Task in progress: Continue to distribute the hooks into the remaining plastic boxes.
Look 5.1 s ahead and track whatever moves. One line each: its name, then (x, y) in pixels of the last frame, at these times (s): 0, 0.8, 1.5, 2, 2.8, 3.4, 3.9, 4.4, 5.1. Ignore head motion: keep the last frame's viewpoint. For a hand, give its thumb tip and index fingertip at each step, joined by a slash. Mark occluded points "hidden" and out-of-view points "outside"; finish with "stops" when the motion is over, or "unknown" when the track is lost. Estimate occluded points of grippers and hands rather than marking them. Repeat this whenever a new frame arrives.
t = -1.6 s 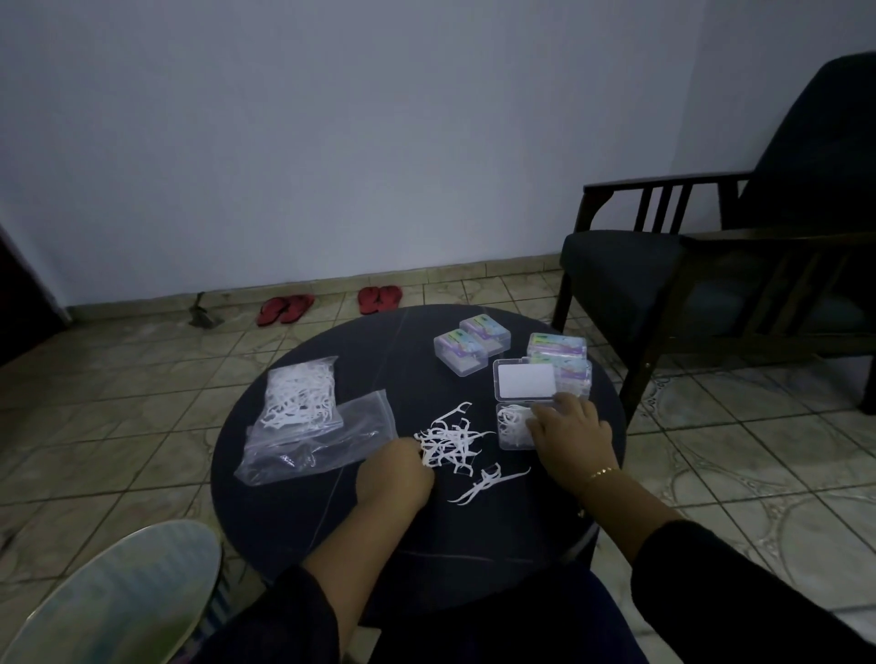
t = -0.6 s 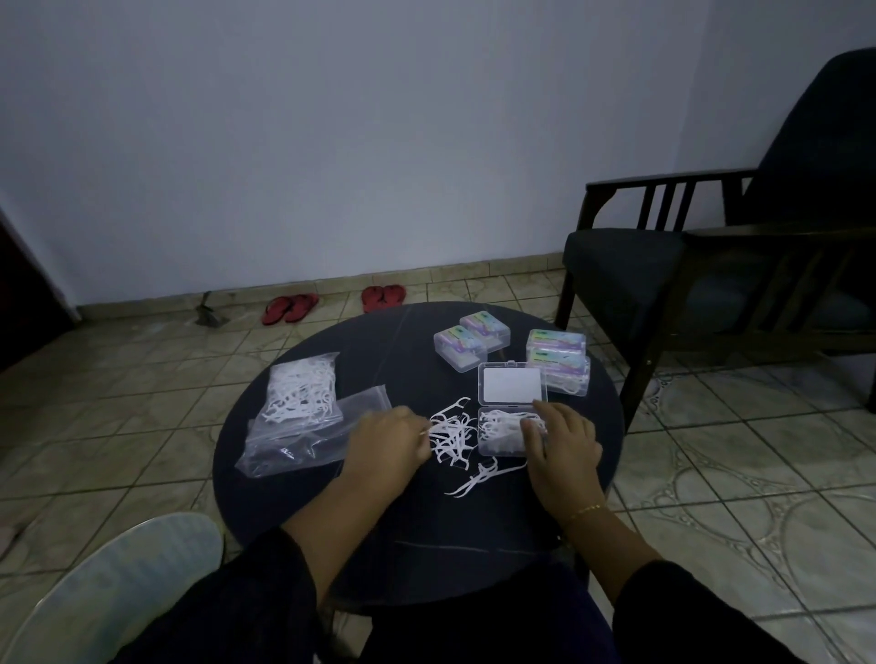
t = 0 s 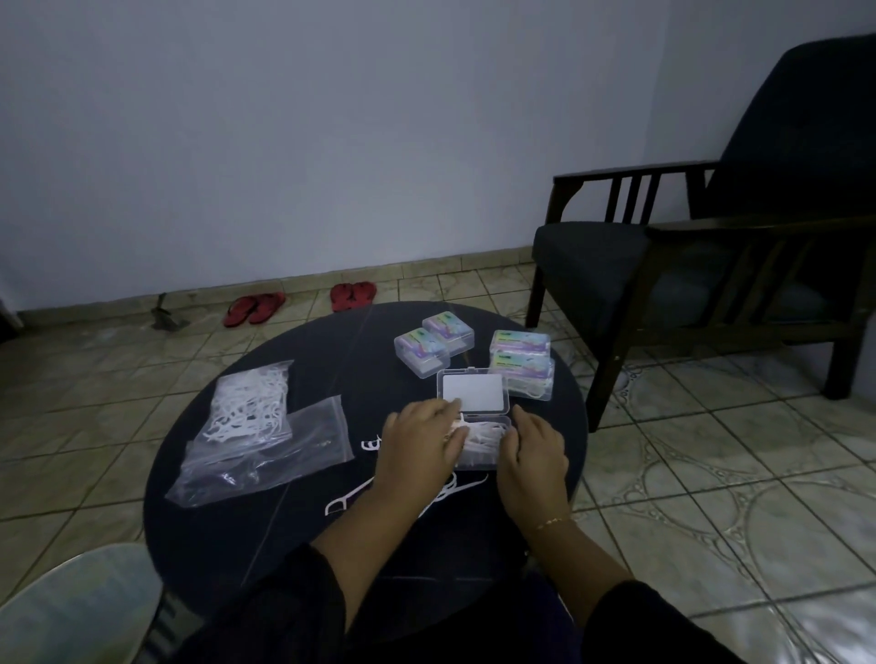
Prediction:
small bunch of white floss picks: (458, 486) (458, 486) (458, 486) (443, 492) (486, 487) (470, 475) (483, 409) hidden hidden
single white floss pick: (350, 497) (350, 497) hidden hidden (385, 495) (383, 495) (413, 419) (455, 413) hidden
left hand: (466, 426)/(458, 399) (454, 446)/(443, 403) (390, 472)/(391, 446) (365, 492)/(368, 465) (381, 499)/(381, 490) (374, 515)/(354, 504) (405, 426)/(397, 426) (442, 404)/(451, 402) (436, 431)/(413, 398)
right hand: (513, 425)/(516, 400) (481, 435)/(485, 408) (463, 492)/(454, 477) (448, 512)/(448, 510) (480, 506)/(485, 497) (473, 487)/(476, 477) (474, 412)/(482, 417) (486, 418)/(492, 395) (506, 441)/(538, 415)

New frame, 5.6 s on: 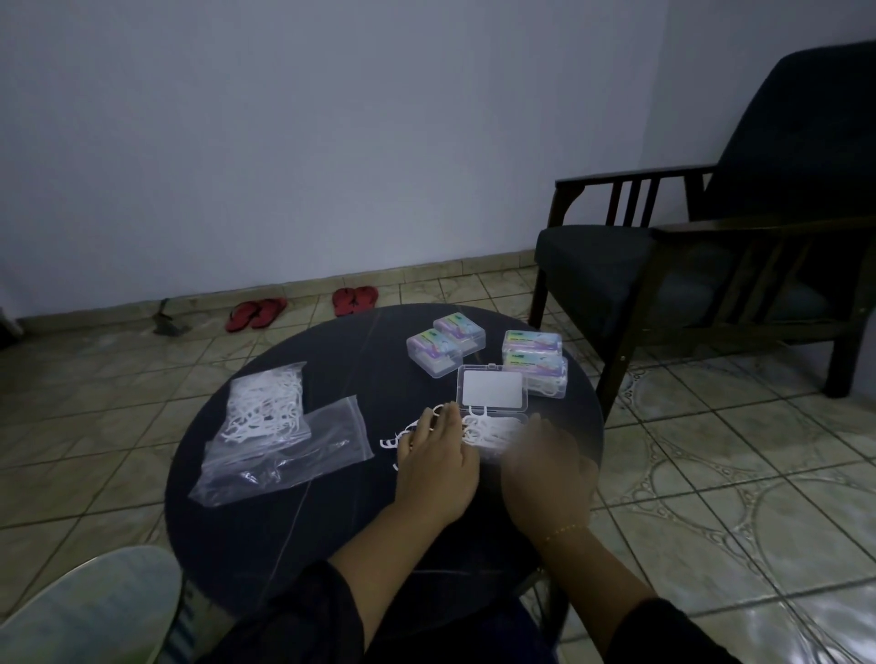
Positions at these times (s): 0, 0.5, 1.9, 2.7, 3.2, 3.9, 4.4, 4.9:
pile of white floss picks: (407, 438) (423, 447) (421, 483) (424, 474) (428, 458) (500, 420) stops
left hand: (464, 434)/(451, 392) (439, 459)/(408, 402) (422, 489)/(415, 458) (429, 496)/(400, 481) (413, 462)/(407, 460) (489, 404)/(492, 395) (491, 427)/(447, 392) (499, 418)/(449, 387)
right hand: (517, 441)/(539, 405) (481, 435)/(482, 397) (466, 464)/(463, 451) (490, 430)/(501, 425) (493, 400)/(498, 382) (530, 416)/(533, 390) (531, 414)/(541, 387) (515, 423)/(529, 387)

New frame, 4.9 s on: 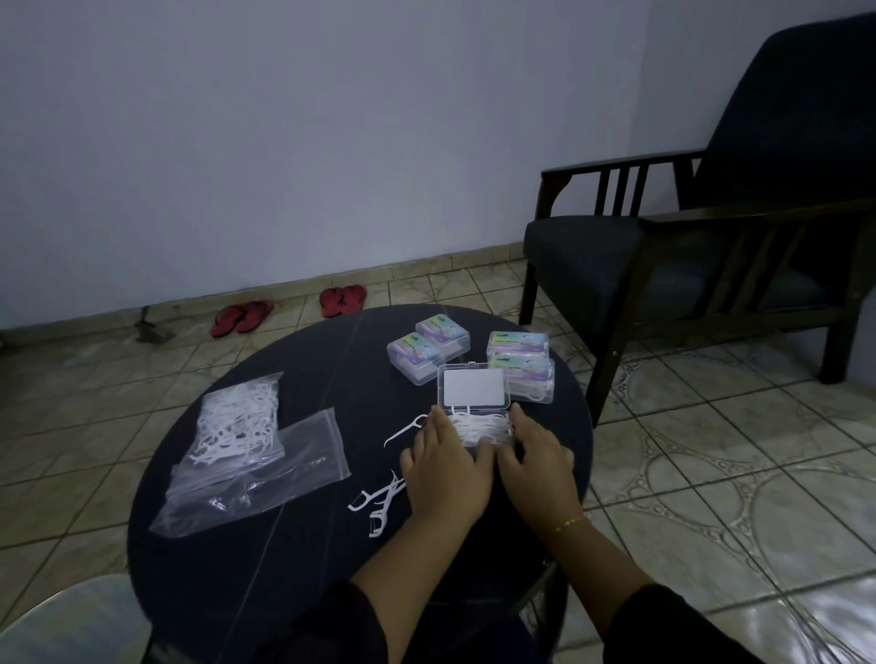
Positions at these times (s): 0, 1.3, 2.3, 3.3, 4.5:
clear plastic box with labelled lid: (476, 413) (476, 418) (476, 435) (488, 431) (531, 413)
left hand: (482, 429)/(429, 398) (486, 435)/(413, 388) (474, 436)/(413, 401) (464, 447)/(462, 402) (427, 381)/(412, 342)
right hand: (499, 434)/(513, 395) (525, 441)/(522, 401) (490, 435)/(491, 396) (504, 440)/(512, 393) (428, 388)/(436, 342)

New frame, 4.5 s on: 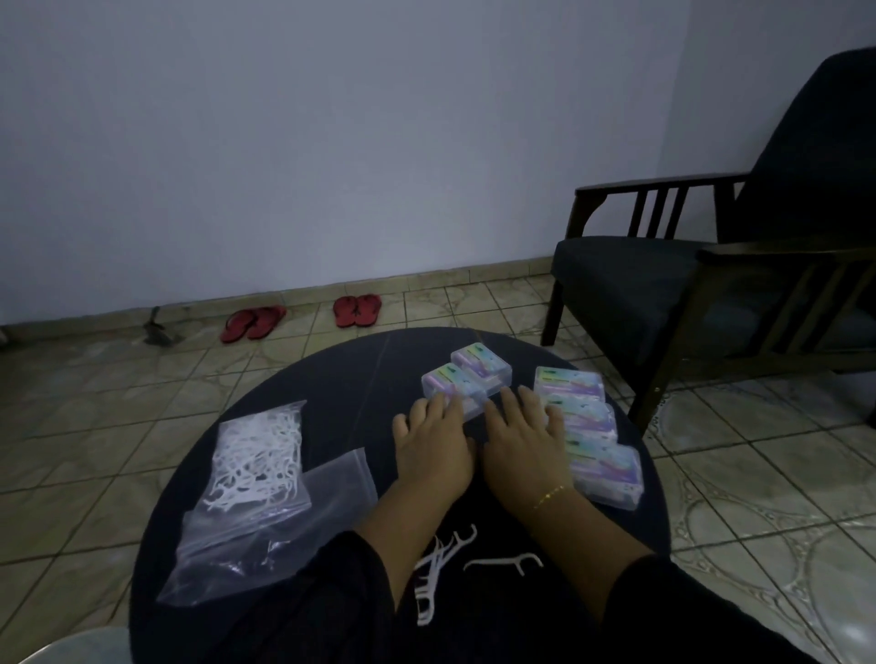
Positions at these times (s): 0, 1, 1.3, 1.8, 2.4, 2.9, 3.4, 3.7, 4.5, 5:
clear plastic box with labelled lid: (453, 390) (478, 480) (492, 500) (484, 490) (498, 468) stops
few white floss picks: (437, 572) (437, 572) (437, 572) (437, 572) (437, 572) (437, 572) (448, 591) (447, 582) (458, 577) (453, 554)
left hand: (472, 425)/(455, 379) (472, 502)/(451, 463) (472, 500)/(446, 482) (473, 507)/(437, 455) (484, 506)/(438, 441) (462, 591)/(401, 535) (435, 575)/(426, 561) (418, 568)/(407, 555) (430, 596)/(420, 579) (431, 561)/(442, 543)
right hand: (475, 435)/(485, 382) (487, 503)/(481, 473) (491, 528)/(481, 490) (480, 496)/(484, 477) (495, 427)/(504, 378) (491, 584)/(486, 520) (499, 563)/(493, 535) (513, 563)/(513, 546) (510, 485)/(523, 466) (506, 487)/(501, 465)

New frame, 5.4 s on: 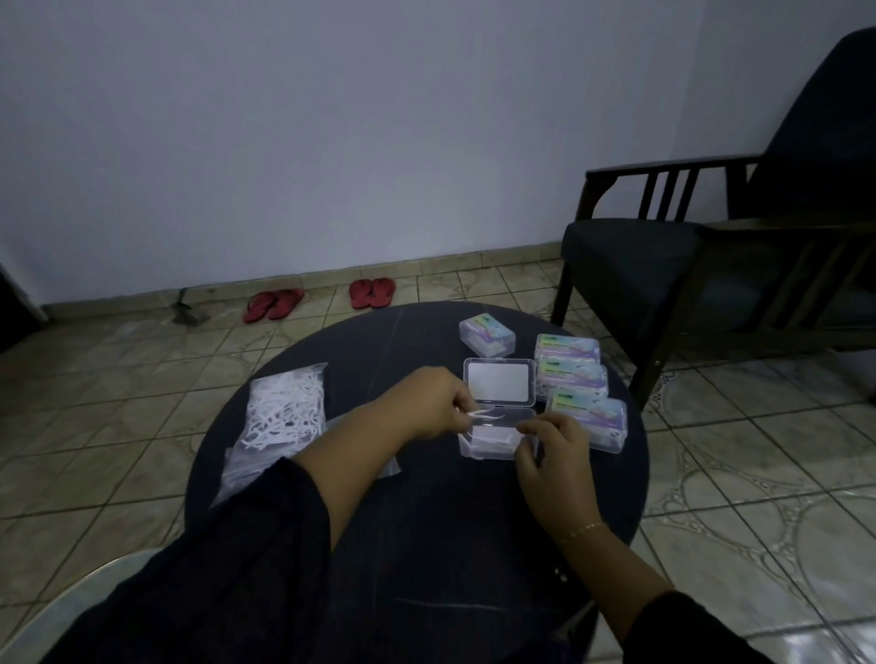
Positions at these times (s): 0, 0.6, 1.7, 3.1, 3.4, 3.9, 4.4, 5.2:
zip bag full of white floss picks: (283, 411) (283, 411) (283, 411) (259, 386) (283, 393) (276, 498) (282, 507) (296, 518)
empty clear zip bag: (281, 465) (281, 465) (281, 465) (312, 440) (297, 468) (277, 522) stops
few white floss picks: (485, 413) (499, 436) stops
left hand: (468, 420)/(478, 415) (481, 440)/(483, 439) (448, 414)/(441, 412) (237, 387)/(252, 372) (255, 387)/(260, 373) (380, 503)/(375, 511) (355, 512)/(334, 558) (305, 504)/(306, 521)
right hand: (521, 438)/(516, 424) (519, 448)/(518, 429) (496, 461)/(498, 428) (326, 468)/(332, 440) (329, 446)/(327, 465) (374, 522)/(356, 518) (364, 515)/(363, 518) (408, 518)/(397, 525)

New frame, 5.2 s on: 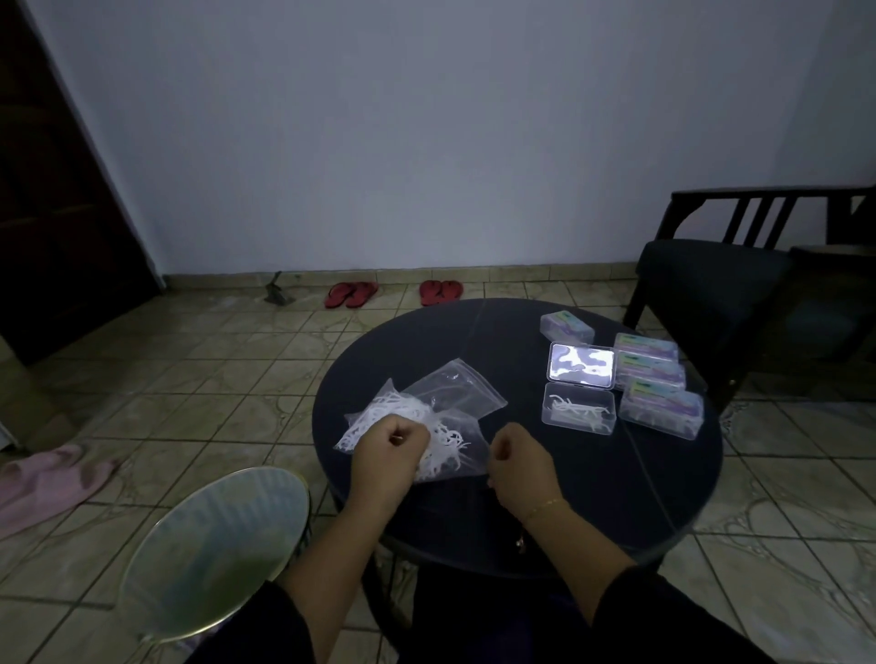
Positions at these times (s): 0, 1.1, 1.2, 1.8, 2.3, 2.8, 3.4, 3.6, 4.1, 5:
zip bag full of white floss picks: (415, 438) (446, 417) (451, 406) (468, 387) (480, 387) (471, 385) (470, 378) stops
left hand: (421, 430)/(422, 442) (433, 459)/(456, 367) (439, 442)/(461, 354) (419, 415)/(512, 331) (447, 398)/(503, 324) (436, 389)/(498, 320) (450, 375)/(471, 334) (445, 379)/(477, 328) (428, 370)/(470, 322) (441, 361)/(450, 329)
right hand: (499, 460)/(493, 460) (518, 406)/(514, 413) (522, 405)/(513, 410) (517, 436)/(519, 422) (489, 460)/(503, 426) (495, 448)/(516, 398) (486, 459)/(501, 402) (482, 436)/(487, 415) (495, 443)/(505, 411) (492, 412)/(492, 417)

